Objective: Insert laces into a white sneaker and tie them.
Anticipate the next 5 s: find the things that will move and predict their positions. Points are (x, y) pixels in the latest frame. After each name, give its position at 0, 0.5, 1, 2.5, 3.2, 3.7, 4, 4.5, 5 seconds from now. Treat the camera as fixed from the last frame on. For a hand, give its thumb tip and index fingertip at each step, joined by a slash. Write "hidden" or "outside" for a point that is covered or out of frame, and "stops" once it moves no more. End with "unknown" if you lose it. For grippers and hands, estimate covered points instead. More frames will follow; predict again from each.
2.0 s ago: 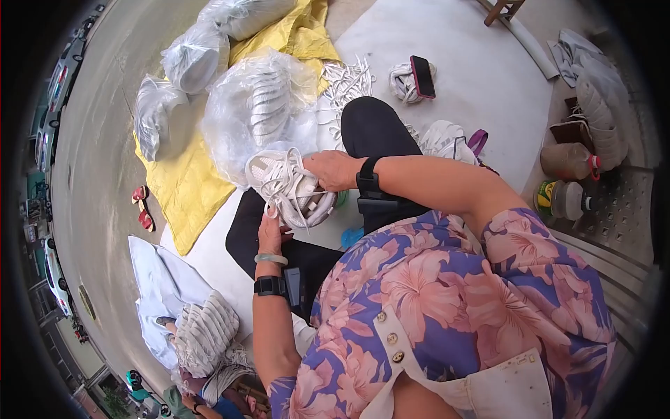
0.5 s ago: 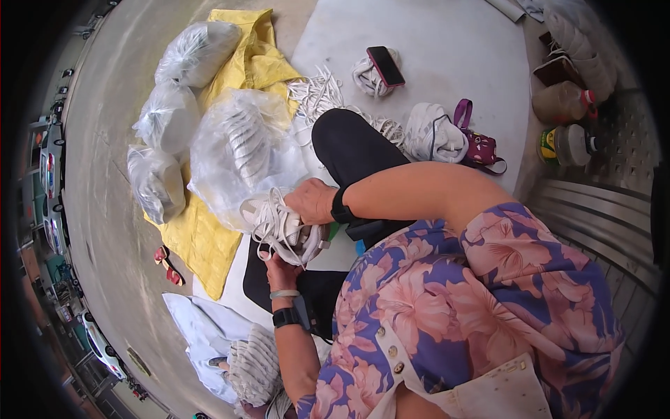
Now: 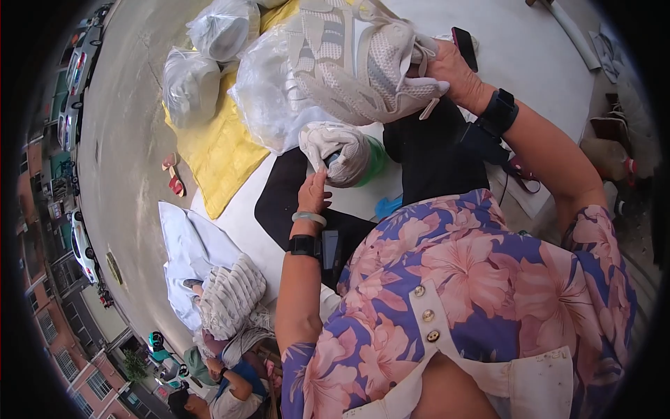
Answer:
stack of laced white sneaker uppers: (356, 63) (512, 49) (514, 87) (498, 76) stops
short stack of unlaced white sneaker uppers: (335, 153) (330, 156) (322, 168) (327, 152) (331, 151) (340, 151) (340, 157) stops
left hand: (323, 170)/(324, 175) (312, 182)/(311, 176) (307, 194)/(306, 185) (353, 190)/(345, 179) (326, 157)/(314, 155) (336, 163)/(316, 155) (339, 182)/(314, 167) (339, 185)/(313, 164) (345, 178)/(319, 157)
right hand: (404, 69)/(393, 52) (528, 64)/(525, 66) (525, 103)/(532, 106) (512, 107)/(511, 110) (343, 108)/(347, 111) (342, 123)/(350, 133) (341, 122)/(341, 131) (338, 118)/(339, 127) (318, 128)/(344, 120)

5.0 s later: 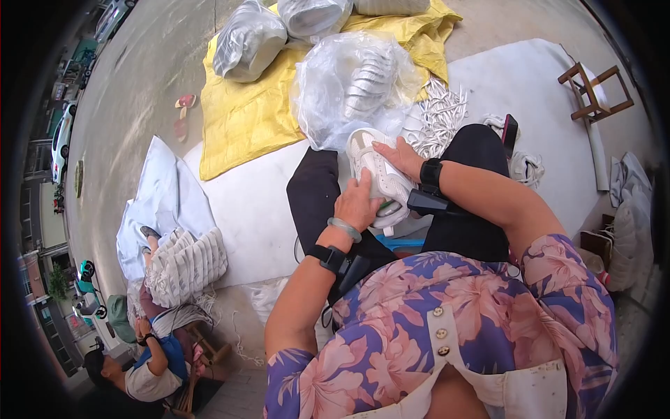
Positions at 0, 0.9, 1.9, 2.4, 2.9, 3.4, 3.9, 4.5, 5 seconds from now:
short stack of unlaced white sneaker uppers: (378, 176) (375, 171) (348, 178) (340, 182) (348, 183) (357, 183) (383, 172) stops
tall stack of unlaced white sneaker uppers: (502, 210) (502, 210) (502, 210) (477, 201) (481, 190) (489, 191) (501, 175) (401, 181) (354, 212)
small bunch of white shoelaces: hidden hidden (436, 112) (436, 112) (436, 112) (436, 112) (426, 110) (423, 126) (420, 148)
left hand: (379, 200)/(364, 169) (380, 195)/(364, 167) (343, 195)/(332, 165) (339, 199)/(330, 170) (351, 201)/(339, 171) (359, 205)/(341, 172) (385, 187)/(366, 154) (292, 200)/(329, 171) (285, 245)/(301, 223)
right hand: (374, 143)/(392, 147) (374, 159)/(390, 142) (512, 220)/(502, 226) (486, 209)/(485, 219) (479, 198)/(481, 202) (491, 201)/(486, 198) (539, 180)/(523, 169) (426, 133)/(401, 134) (381, 215)/(353, 190)

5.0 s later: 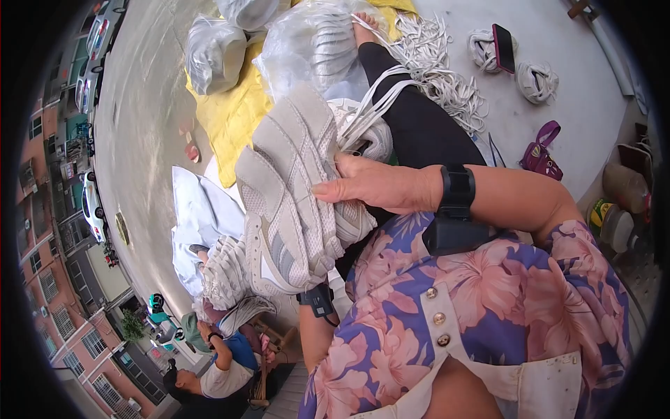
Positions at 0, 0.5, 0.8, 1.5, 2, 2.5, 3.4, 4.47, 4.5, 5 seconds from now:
tall stack of unlaced white sneaker uppers: (298, 194) (306, 214) (326, 236) (342, 227) (340, 229) (332, 227) (339, 159) (356, 152) stops
small bunch of white shoelaces: (377, 96) (371, 97) (369, 98) (361, 80) (401, 50) stops
left hand: (282, 232)/(298, 205) (289, 253)/(304, 223) (272, 268)/(289, 233) (286, 266)/(305, 225) (288, 266)/(306, 227) (281, 256)/(304, 234) unknown
right hand: (315, 192)/(302, 170) (324, 200)/(313, 192) (335, 209)/(329, 218) (376, 118)/(352, 103) (456, 36)/(456, 35) (385, 217)/(370, 201) (380, 131)/(379, 131) (378, 151)/(369, 131) (382, 154)/(372, 132) (395, 170)/(384, 138)

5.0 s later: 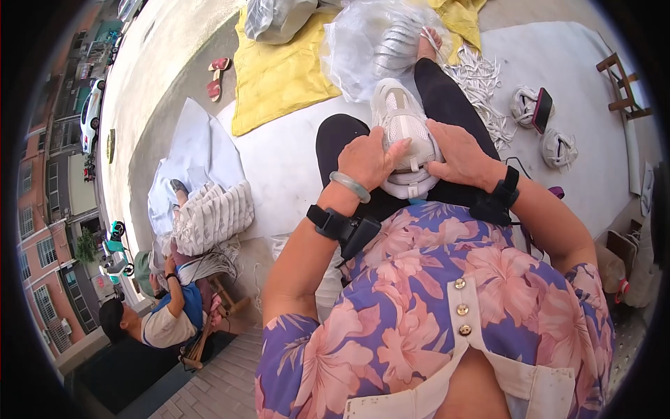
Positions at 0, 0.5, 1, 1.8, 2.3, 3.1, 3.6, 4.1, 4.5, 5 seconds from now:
tall stack of unlaced white sneaker uppers: (404, 141) (409, 134) (397, 147) (383, 181) (379, 176) (372, 170) (390, 154) (381, 118) (323, 149) (203, 318)
small bunch of white shoelaces: (478, 73) (478, 73) (478, 73) (429, 14) (481, 49) hidden hidden hidden hidden hidden
left hand: (404, 141)/(378, 143) (401, 162)/(378, 143) (405, 171)/(377, 141) (398, 183)/(365, 157) (398, 181)/(366, 150) (394, 179)/(361, 146) (401, 174)/(371, 144) (415, 176)/(376, 146) (415, 159)/(383, 137) (475, 142)/(475, 136)
right hand: (434, 165)/(434, 135) (434, 172)/(430, 132) (467, 94)/(463, 95) (435, 44)/(436, 43) (510, 66)/(513, 72) (485, 139)/(484, 136) (482, 143)/(481, 141) (486, 135)/(480, 134) (504, 121)/(498, 116) (510, 119)/(500, 106)

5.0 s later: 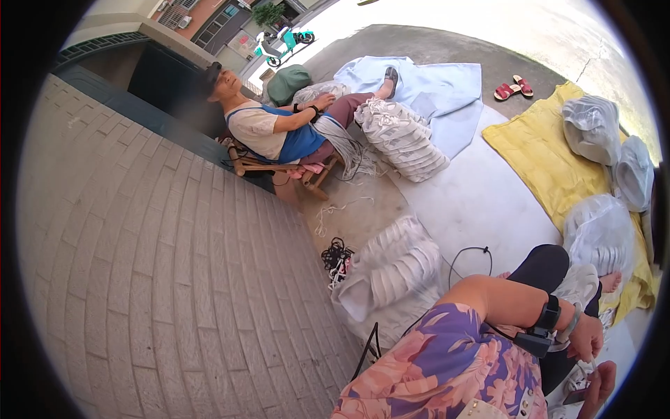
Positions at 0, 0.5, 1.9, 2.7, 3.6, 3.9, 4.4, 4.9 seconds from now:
tall stack of unlaced white sneaker uppers: (576, 288) (576, 288) (607, 310) (599, 308) (571, 311) (570, 309) (571, 313) (571, 308)
single white shoelace: (586, 367) (577, 339) (577, 301) (571, 307) hidden hidden hidden hidden
left hand: (583, 364)/(584, 361) (555, 304)/(554, 307) (565, 313)/(564, 297) (561, 324)/(563, 304) (565, 321)/(572, 292) (561, 326)/(571, 295) (569, 320)/(574, 301) (575, 315)/(577, 311)
right hand: (597, 375)/(602, 366) (588, 401)/(594, 395) (580, 314)/(578, 314) (570, 318)/(567, 322) (569, 332)/(581, 329) (563, 339)/(578, 330) (573, 335)/(575, 334) (578, 320)/(580, 324)

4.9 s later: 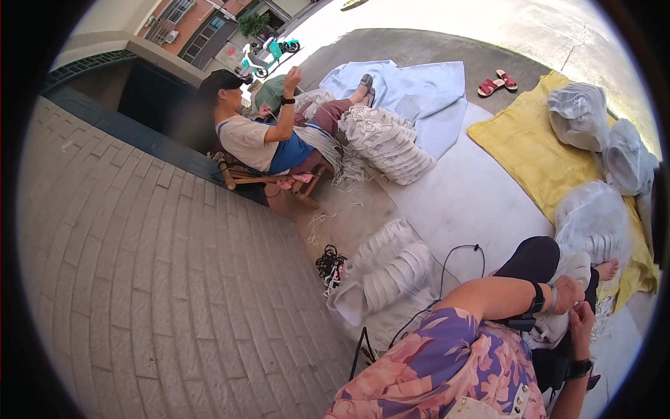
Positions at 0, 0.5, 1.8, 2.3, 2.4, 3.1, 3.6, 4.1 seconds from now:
single white shoelace: hidden hidden (568, 304) (565, 300) (566, 301) (564, 301) (550, 288) (562, 290)
left hand: (570, 304)/(572, 301) (571, 310)/(571, 308) (560, 307)/(569, 296) (559, 303)/(567, 298) (560, 302)/(567, 299) (550, 277)/(548, 274) (512, 255)/(520, 247) (526, 224)/(527, 225)
right hand: (573, 309)/(576, 313) (574, 310)/(574, 313) (568, 314)/(566, 314) (567, 302)/(567, 303) (566, 302)/(566, 303) (570, 320)/(574, 309) (569, 323)/(572, 319) (584, 350)/(587, 347)

